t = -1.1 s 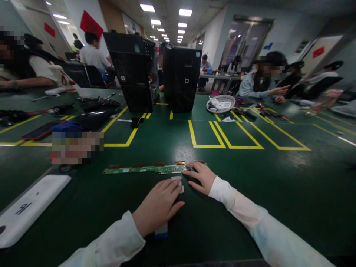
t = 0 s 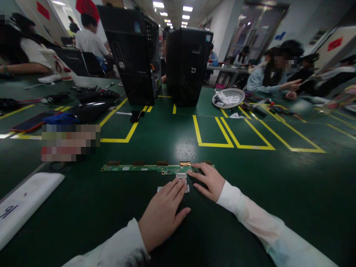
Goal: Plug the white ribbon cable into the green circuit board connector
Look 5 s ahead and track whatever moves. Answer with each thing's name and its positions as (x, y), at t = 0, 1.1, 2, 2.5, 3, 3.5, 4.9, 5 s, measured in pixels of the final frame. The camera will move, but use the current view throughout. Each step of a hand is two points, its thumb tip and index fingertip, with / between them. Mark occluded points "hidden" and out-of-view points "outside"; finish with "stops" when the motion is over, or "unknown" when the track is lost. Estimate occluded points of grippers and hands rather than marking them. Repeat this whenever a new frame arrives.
long green circuit board: (159, 168) (159, 168) (159, 169) (159, 169) (160, 170) (198, 175) (304, 169) (305, 169)
white ribbon cable with blue tip: (169, 197) (169, 199) (166, 202) (166, 202) (166, 201) (211, 208) (281, 164) (280, 160)
left hand: (189, 209)/(187, 185) (186, 204)/(188, 184) (167, 202)/(170, 181) (131, 214)/(133, 194) (134, 205)/(136, 189) stops
right hand: (195, 184)/(189, 174) (196, 186)/(188, 173) (195, 185)/(188, 173) (196, 184)/(188, 173) (186, 198)/(178, 181) (228, 203)/(218, 188) (292, 176)/(295, 173) (289, 172)/(294, 171)

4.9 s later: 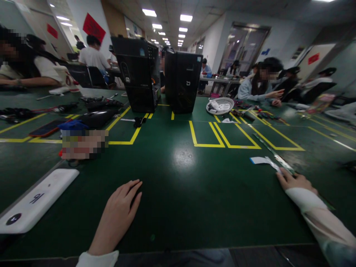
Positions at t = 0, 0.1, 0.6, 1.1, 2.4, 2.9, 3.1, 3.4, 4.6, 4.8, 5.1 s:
long green circuit board: (285, 164) (285, 164) (283, 162) (283, 162) (283, 162) (283, 162) (283, 162) (280, 160) (253, 159) (237, 157) (207, 156)
white ribbon cable with blue tip: (266, 160) (265, 157) (265, 157) (257, 157) (159, 207) stops
right hand: (276, 171)/(279, 169) (273, 168)/(279, 167) (273, 165)/(278, 168) (266, 165)/(269, 164) (182, 210)/(171, 191) (248, 153)/(257, 150) (266, 155)/(274, 157) (261, 156)/(270, 156) (276, 168)/(280, 164) (262, 168)/(264, 161) (238, 168)/(236, 159)

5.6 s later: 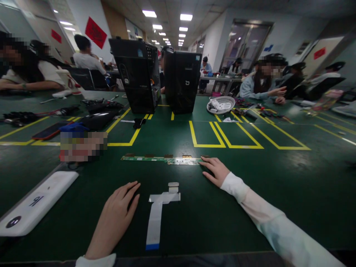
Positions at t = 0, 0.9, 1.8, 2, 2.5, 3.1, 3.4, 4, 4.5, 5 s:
long green circuit board: (165, 159) (164, 160) (162, 164) (160, 169) stops
white ribbon cable with blue tip: (157, 210) (160, 209) (170, 196) (170, 198) (171, 199) (171, 197) stops
left hand: (139, 197)/(139, 184) (162, 210)/(172, 193) (183, 196)/(186, 182) (184, 197)/(188, 184) (186, 202)/(187, 185) (185, 198)/(187, 182) (184, 196)/(188, 181) (185, 192)/(187, 179) (176, 178)/(178, 176) (147, 198)/(148, 183)
right hand: (204, 172)/(200, 163) (190, 175)/(186, 166) (194, 177)/(187, 168) (196, 181)/(187, 172) (194, 182)/(186, 172) (194, 182)/(186, 172) (195, 183)/(187, 172) (194, 181)/(187, 172) stops

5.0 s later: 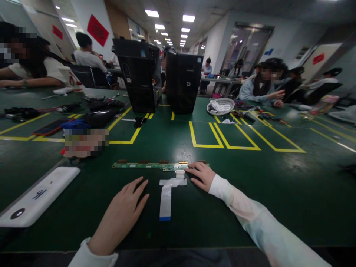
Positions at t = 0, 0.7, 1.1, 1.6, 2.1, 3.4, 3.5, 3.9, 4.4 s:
long green circuit board: (161, 166) (161, 166) (161, 166) (172, 168) (239, 176) (284, 165) (286, 164) stops
white ribbon cable with blue tip: (167, 193) (167, 193) (167, 193) (180, 196) (244, 204) (267, 160) (268, 158) (266, 159) (254, 156)
left hand: (146, 194)/(147, 180) (137, 192)/(137, 181) stops
right hand: (192, 179)/(186, 170) (193, 178)/(183, 175) (183, 193)/(177, 177) (196, 195)/(188, 180) (266, 213)/(254, 193) unknown

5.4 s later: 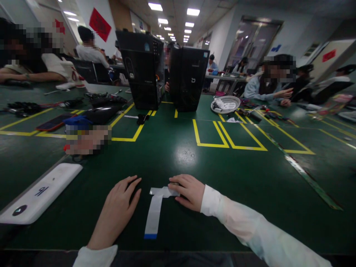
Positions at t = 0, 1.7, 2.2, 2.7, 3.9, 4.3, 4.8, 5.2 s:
long green circuit board: (294, 164) (289, 161) (282, 166) (280, 166) (178, 156) (162, 162) stops
left hand: (140, 191)/(140, 179) (140, 191)/(140, 179) (140, 191)/(139, 179) (139, 191)/(140, 179) (140, 190)/(139, 178) (140, 190)/(139, 178) (140, 190)/(140, 178) (164, 205)/(174, 192)
right hand: (177, 199)/(169, 187) (304, 174)/(316, 176) (310, 173)/(309, 178) (314, 169)/(315, 172) (215, 175)/(211, 163) (198, 181)/(195, 167) (191, 177)/(187, 166) (191, 179)/(187, 168)

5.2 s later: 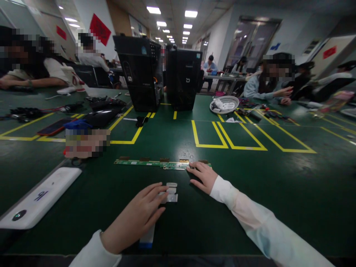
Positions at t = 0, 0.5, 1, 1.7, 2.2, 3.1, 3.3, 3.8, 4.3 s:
white ribbon cable with blue tip: (154, 209) (169, 198) (170, 193) (169, 192) stops
left hand: (162, 208)/(172, 194) (183, 196)/(185, 181) (185, 194)/(185, 178) (182, 191)/(186, 177) (182, 190)/(186, 177) (177, 183)/(182, 171) (157, 192)/(162, 179) (137, 196)/(139, 183) (138, 195)/(138, 182)
right hand: (190, 181)/(186, 169) (191, 181)/(187, 170) (191, 181)/(187, 169) (192, 182)/(186, 170) (192, 182)/(186, 169) (192, 182)/(186, 169) (192, 182)/(186, 169) (192, 182)/(186, 168) (183, 191)/(177, 176)

